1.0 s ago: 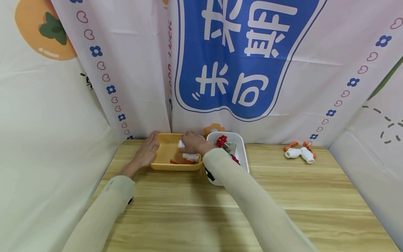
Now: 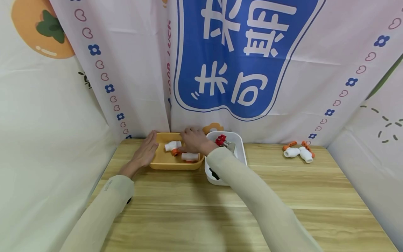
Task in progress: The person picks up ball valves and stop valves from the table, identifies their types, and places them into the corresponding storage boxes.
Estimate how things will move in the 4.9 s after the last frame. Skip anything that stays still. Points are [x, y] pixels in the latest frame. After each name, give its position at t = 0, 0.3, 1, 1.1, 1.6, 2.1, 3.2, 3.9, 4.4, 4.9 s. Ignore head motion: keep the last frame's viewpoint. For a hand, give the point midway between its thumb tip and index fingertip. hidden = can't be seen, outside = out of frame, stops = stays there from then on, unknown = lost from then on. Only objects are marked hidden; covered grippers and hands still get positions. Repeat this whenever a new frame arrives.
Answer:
right hand: [175, 143] [176, 142] [188, 142] [190, 143] [202, 145] [215, 147] [249, 146] [264, 147] [272, 148] [278, 150]

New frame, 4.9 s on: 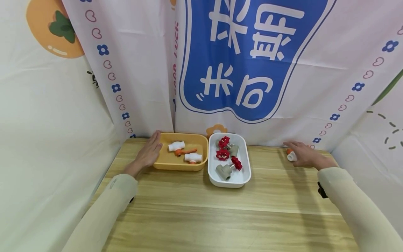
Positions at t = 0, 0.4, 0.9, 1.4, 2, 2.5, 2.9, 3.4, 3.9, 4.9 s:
white ball valve with orange handle: [292, 155] [291, 155] [291, 156] [290, 157] [287, 158] [286, 158] [285, 159] [283, 157] [282, 156] [278, 150]
right hand: [282, 153] [281, 154] [282, 156] [281, 156] [278, 157] [276, 159] [275, 160] [273, 159] [271, 156] [267, 149]

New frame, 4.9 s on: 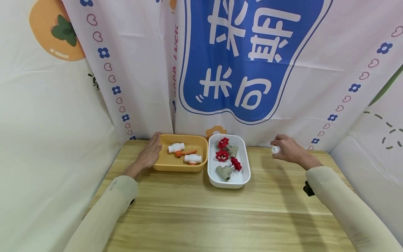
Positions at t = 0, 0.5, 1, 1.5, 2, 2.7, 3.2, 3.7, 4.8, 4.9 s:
white ball valve with orange handle: [276, 150] [271, 148] [260, 147] [250, 146] [238, 146] [219, 146] [210, 145] [200, 146] [187, 149] [187, 149]
right hand: [266, 150] [261, 148] [251, 148] [239, 147] [228, 147] [209, 147] [200, 146] [190, 148] [179, 152] [179, 152]

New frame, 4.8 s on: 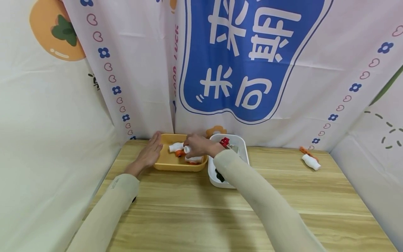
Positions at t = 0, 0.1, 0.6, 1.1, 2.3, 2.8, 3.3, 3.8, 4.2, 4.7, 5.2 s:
right hand: [179, 152] [179, 152] [178, 145] [190, 142] [217, 147] [227, 151] [245, 152] [261, 154] [274, 155] [287, 158] [299, 160]

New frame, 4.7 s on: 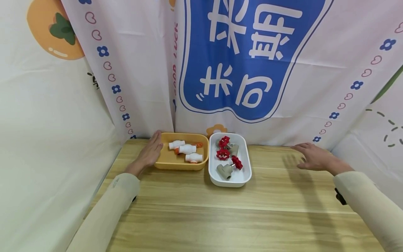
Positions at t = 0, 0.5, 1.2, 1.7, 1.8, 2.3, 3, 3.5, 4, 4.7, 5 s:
white ball valve with orange handle: [311, 159] [311, 159] [311, 160] [311, 160] [310, 160] [307, 161] [307, 161] [304, 161] [301, 162] [298, 161] [296, 160]
right hand: [287, 156] [300, 159] [305, 161] [305, 163] [305, 163] [300, 162] [298, 162] [295, 163] [291, 165] [289, 162] [287, 161]

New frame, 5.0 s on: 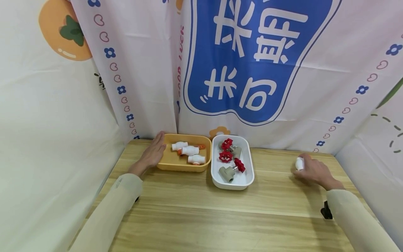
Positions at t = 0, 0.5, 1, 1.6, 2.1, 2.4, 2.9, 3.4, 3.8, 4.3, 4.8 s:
white ball valve with orange handle: [300, 163] [297, 160] [289, 155] [275, 151] [261, 148] [253, 146] [238, 145] [221, 145] [210, 143] [196, 144] [186, 147]
right hand: [291, 165] [286, 160] [280, 156] [266, 152] [252, 149] [244, 148] [229, 147] [212, 146] [201, 145] [188, 146] [179, 149]

